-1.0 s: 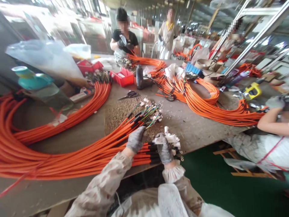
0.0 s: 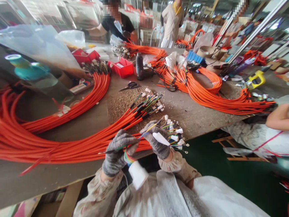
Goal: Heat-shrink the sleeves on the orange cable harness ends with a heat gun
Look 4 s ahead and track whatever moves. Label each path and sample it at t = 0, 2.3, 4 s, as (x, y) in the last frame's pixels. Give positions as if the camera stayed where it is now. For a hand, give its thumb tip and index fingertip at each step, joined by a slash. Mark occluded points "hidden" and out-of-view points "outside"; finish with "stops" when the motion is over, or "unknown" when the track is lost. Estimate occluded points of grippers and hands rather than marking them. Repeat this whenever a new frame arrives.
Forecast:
bunch of white sleeves: (161, 139) (163, 128) (170, 148)
orange cable harness with white connector: (129, 145) (152, 128) hidden
left hand: (137, 142)/(139, 138) (155, 129)/(155, 126) (148, 142)/(148, 137)
right hand: (140, 133)/(141, 135) (163, 123)/(164, 125) (155, 139)/(160, 136)

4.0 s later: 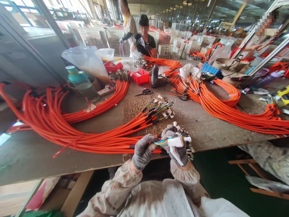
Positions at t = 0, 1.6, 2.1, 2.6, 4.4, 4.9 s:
bunch of white sleeves: (176, 154) hidden hidden (172, 144) (182, 131) (183, 146)
orange cable harness with white connector: (154, 143) (145, 136) (149, 144) (149, 140) hidden hidden
left hand: (156, 144)/(156, 140) (165, 156)/(170, 153) (171, 172)/(176, 171) (132, 144)/(129, 139) (154, 136)/(155, 135) (163, 124)/(160, 125)

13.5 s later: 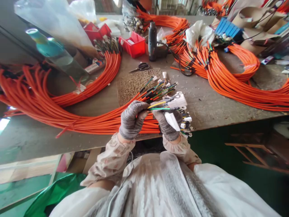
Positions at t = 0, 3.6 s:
orange cable harness with white connector: (148, 108) (143, 115)
left hand: (148, 111)/(150, 108) (132, 117)/(132, 115)
right hand: (148, 113)/(152, 111) (169, 109)/(163, 114)

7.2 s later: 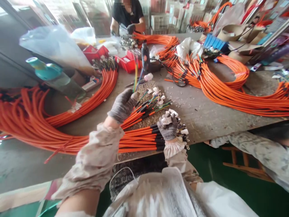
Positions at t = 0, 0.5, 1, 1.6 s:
bunch of white sleeves: (166, 121) (167, 128) (162, 150) (154, 138)
orange cable harness with white connector: (133, 95) (152, 123) (131, 141) (114, 150)
left hand: (141, 92)/(138, 98) (155, 128)/(151, 122) (136, 147)/(130, 136) (133, 168)/(127, 133)
right hand: (176, 111)/(163, 121) (154, 123)/(156, 124) (146, 147)/(151, 145) (146, 134)/(146, 131)

